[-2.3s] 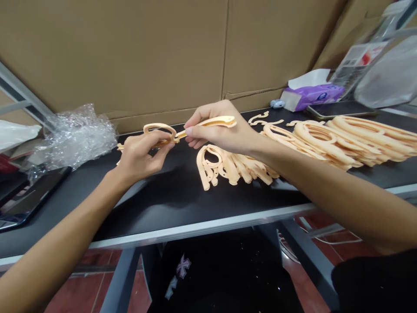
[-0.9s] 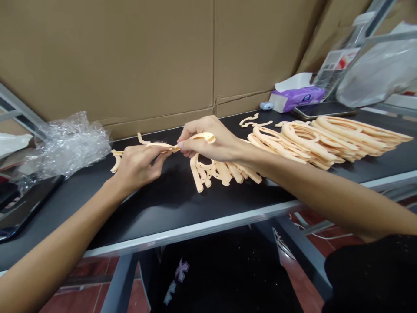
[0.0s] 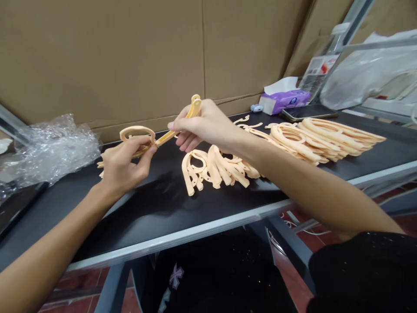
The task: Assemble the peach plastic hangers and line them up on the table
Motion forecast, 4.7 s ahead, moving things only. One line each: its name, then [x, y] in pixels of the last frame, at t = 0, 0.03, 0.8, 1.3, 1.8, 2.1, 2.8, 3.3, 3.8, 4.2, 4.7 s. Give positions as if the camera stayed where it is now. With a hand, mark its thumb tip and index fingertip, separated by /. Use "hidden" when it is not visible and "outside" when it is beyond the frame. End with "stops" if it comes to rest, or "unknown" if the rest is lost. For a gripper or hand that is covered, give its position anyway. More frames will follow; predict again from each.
peach hanger body with hook: [136, 142] [136, 141] [148, 146] [151, 143] [143, 153] [154, 163] [163, 162] [162, 156] [165, 164] stops
curved peach hanger arm: [182, 123] [182, 122] [179, 134] [181, 133] [171, 140] [181, 158] [177, 159] hidden hidden hidden hidden
left hand: [153, 147]/[152, 143] [152, 147]/[152, 143] [158, 153]/[161, 152] [154, 155]/[161, 152] [154, 149]/[159, 144] [157, 155]/[166, 150] [160, 160]/[170, 159] [166, 157]/[169, 155] [164, 162]/[172, 161] [164, 164]/[176, 164] [167, 165]/[172, 163]
right hand: [163, 130]/[172, 130] [165, 128]/[175, 127] [172, 132]/[179, 136] [173, 138]/[176, 138] [175, 149]/[168, 146] [178, 145]/[172, 147] [181, 155]/[183, 165] [186, 155]/[183, 164] [188, 161]/[182, 168] [189, 162]/[183, 169] [191, 160]/[187, 167]

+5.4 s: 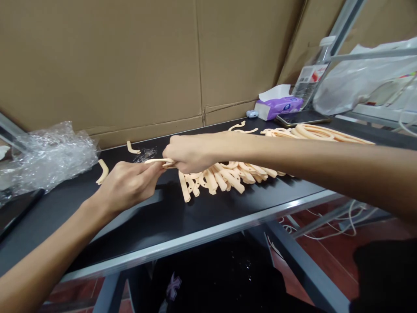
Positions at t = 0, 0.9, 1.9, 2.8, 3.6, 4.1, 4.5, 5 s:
peach hanger body with hook: [158, 162] [161, 159] [168, 166] [140, 153] [142, 160] [146, 155] [148, 159] [149, 156]
curved peach hanger arm: hidden hidden hidden [187, 128] [183, 138] [181, 141] [182, 145] [184, 144]
left hand: [161, 167]/[168, 164] [164, 169]/[166, 168] [158, 169]/[150, 179] [162, 162]/[161, 172] [160, 164]/[166, 159] [158, 165]/[161, 162] [158, 164]/[161, 163] [163, 164]/[163, 171]
right hand: [181, 164]/[184, 170] [185, 161]/[189, 163] unknown

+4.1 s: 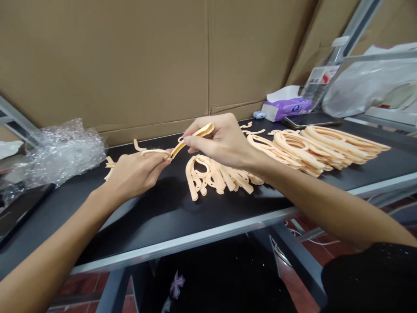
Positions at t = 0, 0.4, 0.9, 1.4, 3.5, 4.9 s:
peach hanger body with hook: [154, 153] [156, 157] [157, 154] hidden [152, 139] [148, 159]
curved peach hanger arm: [191, 139] [192, 143] [193, 142] [194, 147] [180, 154] [167, 158]
notched peach hanger end extension: [255, 132] [255, 132] [255, 132] [255, 132] [255, 132] [199, 124]
left hand: [165, 162]/[168, 160] [166, 161]/[168, 161] [171, 162]/[170, 169] unknown
right hand: [186, 139]/[184, 144] [188, 144]/[185, 150] [187, 140]/[187, 150] [189, 146]/[189, 154] [258, 110]/[268, 119] [201, 120]/[202, 124]

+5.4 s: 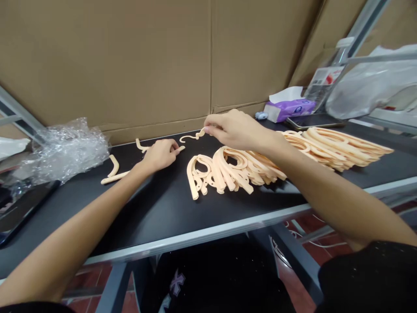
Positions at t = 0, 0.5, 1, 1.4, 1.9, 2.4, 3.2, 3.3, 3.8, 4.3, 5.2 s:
curved peach hanger arm: [176, 151] [178, 167] stops
notched peach hanger end extension: [203, 131] [193, 151] [184, 157] [185, 158] [183, 158] [188, 158] [185, 158] [184, 158] [184, 158] [184, 159] [187, 158]
left hand: [179, 150]/[178, 151] [177, 167]/[179, 169] [176, 165]/[178, 167] [174, 165]/[178, 167] [172, 165]/[179, 166] [174, 165]/[180, 166] stops
right hand: [207, 128]/[206, 132] [195, 146]/[197, 150] [187, 153]/[186, 156] [186, 154]/[186, 156] [185, 154]/[184, 157] [187, 156]/[189, 157] [185, 154]/[186, 156] [185, 154]/[186, 157] [184, 154]/[186, 156] [184, 155]/[186, 157] [187, 153]/[189, 156]

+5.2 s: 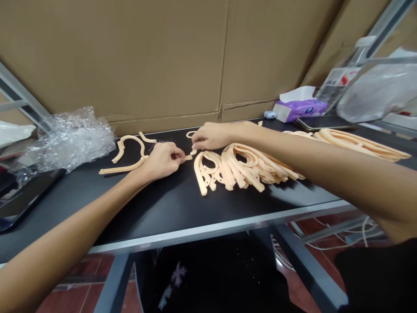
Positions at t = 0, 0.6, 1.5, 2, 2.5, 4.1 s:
curved peach hanger arm: [185, 158] [185, 159] [185, 157] [183, 145] [183, 150] [183, 150]
notched peach hanger end extension: [194, 152] [192, 153] [192, 154] [199, 138] [201, 144] [201, 144]
left hand: [181, 158]/[184, 161] [181, 159]/[185, 160] [183, 158]/[184, 157] [180, 147]/[183, 147] [180, 149]/[185, 144] [180, 153]/[185, 150]
right hand: [194, 148]/[195, 151] [192, 150]/[195, 152] [192, 149]/[194, 149] [205, 133]/[205, 139] unknown

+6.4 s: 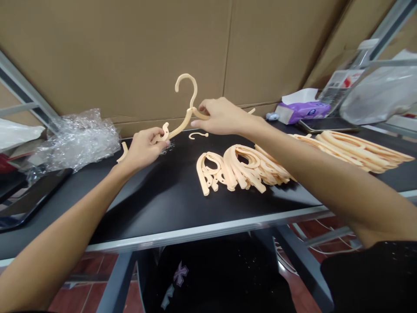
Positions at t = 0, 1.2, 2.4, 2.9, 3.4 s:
peach hanger body with hook: [186, 106] [206, 120] [204, 123] stops
curved peach hanger arm: [203, 116] [242, 111] [240, 109] [241, 115] [243, 118]
notched peach hanger end extension: [250, 112] [268, 97] [262, 97] [262, 107] [263, 112]
second peach hanger end extension: [164, 132] [183, 156] stops
left hand: [168, 143]/[166, 141] [184, 157]/[185, 158] [184, 161]/[185, 161] [184, 162]/[186, 161] [181, 161]/[186, 161]
right hand: [191, 126]/[197, 119] [207, 132]/[207, 131] [204, 133]/[203, 132] stops

